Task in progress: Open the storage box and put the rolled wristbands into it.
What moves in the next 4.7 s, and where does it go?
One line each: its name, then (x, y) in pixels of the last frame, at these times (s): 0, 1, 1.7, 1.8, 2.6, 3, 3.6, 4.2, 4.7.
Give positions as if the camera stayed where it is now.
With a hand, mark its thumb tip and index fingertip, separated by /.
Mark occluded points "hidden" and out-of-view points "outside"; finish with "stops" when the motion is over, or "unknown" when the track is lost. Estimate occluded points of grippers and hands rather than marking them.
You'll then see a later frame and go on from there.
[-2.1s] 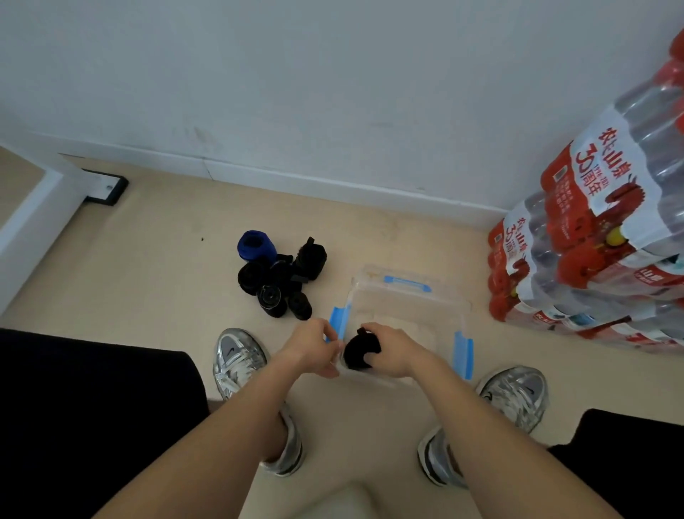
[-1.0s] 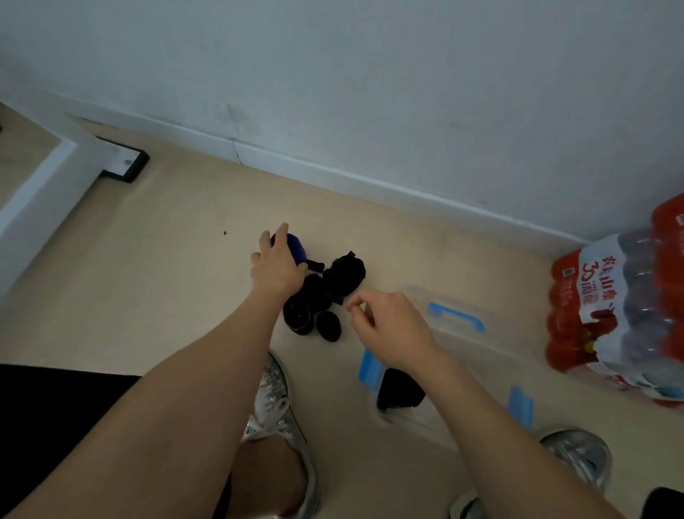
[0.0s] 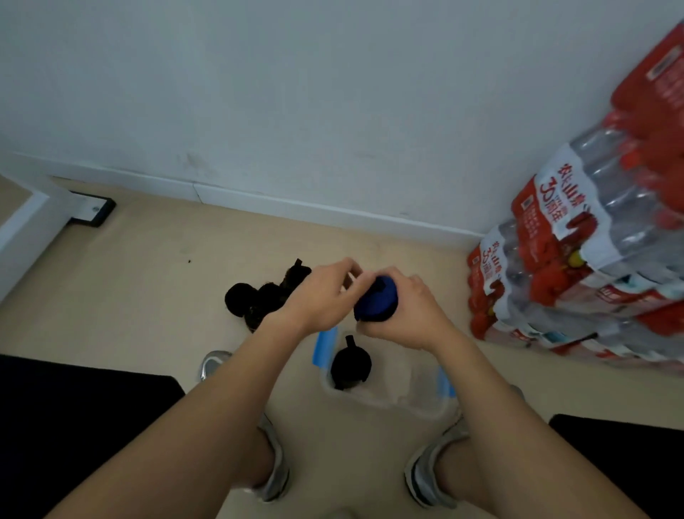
clear storage box with blue latches: (387, 369) (387, 369) (383, 352) stops
blue rolled wristband: (376, 299) (366, 342) (353, 335) stops
black rolled wristband with pale edging: (256, 318) (256, 318) (256, 318) (256, 318) (262, 318) (260, 317) (327, 304) (381, 369) (382, 376)
left hand: (371, 276)/(359, 284) (346, 404)/(356, 365) (348, 403)/(355, 361) (349, 403)/(354, 357) (267, 331)/(252, 308) (269, 331)/(254, 308) (343, 321)/(334, 299) (343, 391)/(331, 333) (300, 330)/(305, 316)
right hand: (361, 329)/(371, 290) (369, 347)/(373, 355) (366, 352)/(369, 355) (366, 356)/(370, 363) (345, 325)/(338, 330) (342, 319)/(335, 325) (330, 341)/(340, 292) (377, 386)/(380, 375) (377, 378)/(379, 362)

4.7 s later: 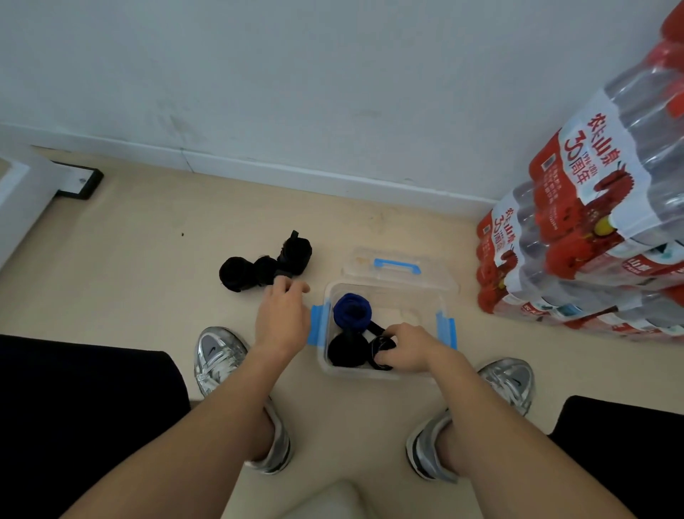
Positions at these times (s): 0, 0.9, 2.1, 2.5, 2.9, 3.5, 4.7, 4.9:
small black rolled wristband: (296, 297) (323, 288) (380, 326) (374, 328) hidden hidden (379, 330) (379, 330)
black rolled wristband: (267, 271) (267, 271) (267, 271) (267, 271) (267, 271) (277, 278) (410, 317) (405, 316)
left hand: (297, 305)/(302, 291) (338, 287)/(323, 284) (361, 374)/(337, 293) (359, 374)/(346, 318) (303, 302)/(299, 299) (269, 295)/(270, 268) (382, 365)/(375, 321) (386, 378)/(385, 314)
right hand: (378, 354)/(381, 337) (346, 320)/(357, 288) (393, 327)/(378, 320) (387, 336)/(382, 331) (362, 314)/(361, 322) (348, 312)/(347, 318) (407, 335)/(416, 306) (407, 331)/(411, 307)

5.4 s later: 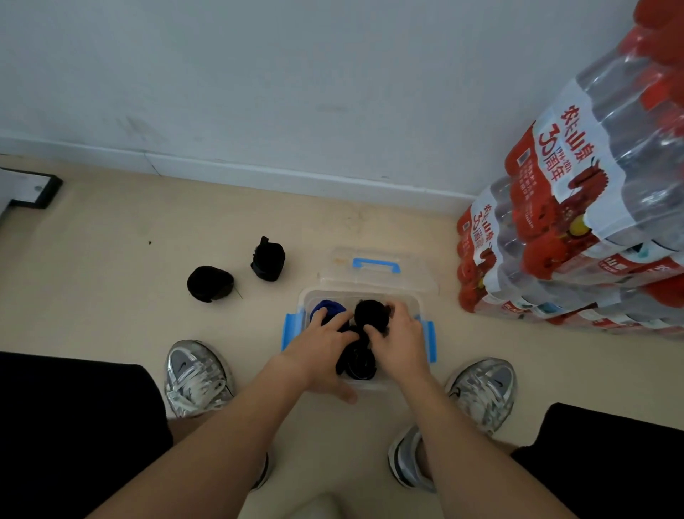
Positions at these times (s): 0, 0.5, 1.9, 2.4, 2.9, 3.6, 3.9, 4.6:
black rolled wristband with tab: (268, 260) (268, 260) (280, 253) (404, 340) (386, 363) (394, 359) stops
black rolled wristband with loose thread: (210, 284) (210, 284) (210, 284) (210, 284) (210, 284) (210, 284) (216, 282) (342, 267)
left hand: (357, 398)/(360, 331) (358, 398)/(359, 332) (266, 232)/(264, 240) (377, 349)/(365, 331) (352, 384)/(364, 354) (245, 295)/(238, 282) (220, 300)/(212, 268) (359, 282)/(336, 252)
right hand: (368, 327)/(384, 307) (361, 324)/(375, 310) (318, 284)/(322, 273) (395, 367)/(399, 337) (405, 363)/(398, 344) (306, 325)/(297, 324) (290, 310)/(292, 312) (328, 300)/(338, 247)

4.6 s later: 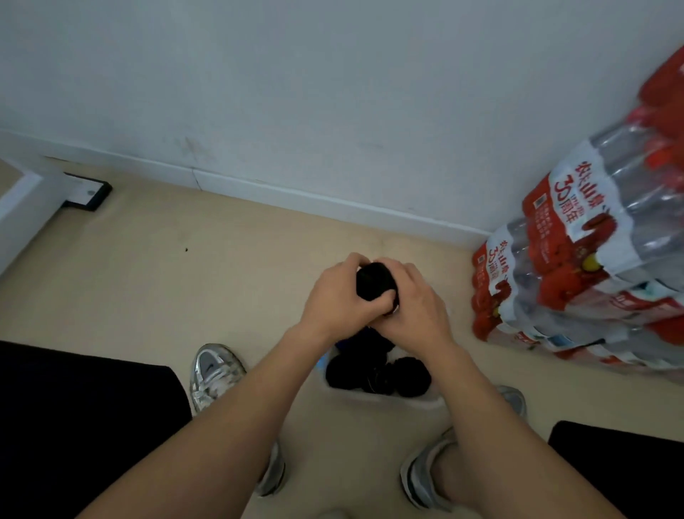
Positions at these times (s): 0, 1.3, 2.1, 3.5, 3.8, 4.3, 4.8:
clear storage box with blue latches: (383, 366) (383, 366) (383, 366) (383, 366) (383, 366) (381, 360) (373, 316)
clear lid with blue handle: (397, 289) (397, 289) (395, 287) (380, 351) (379, 352) (381, 352) (373, 307)
black rolled wristband with loose thread: (375, 284) (414, 338) hidden hidden hidden hidden hidden
left hand: (393, 297)/(372, 270) (402, 407)/(394, 332) (356, 339)/(354, 323) (340, 370)/(309, 357) (339, 366)/(304, 341) (338, 366)/(314, 356) (325, 328)/(316, 302)
right hand: (362, 312)/(374, 265) (422, 366)/(417, 349) (413, 318)/(403, 296) (430, 355)/(449, 362) (428, 360)/(452, 355) (429, 360)/(449, 365) (411, 345)/(424, 328)

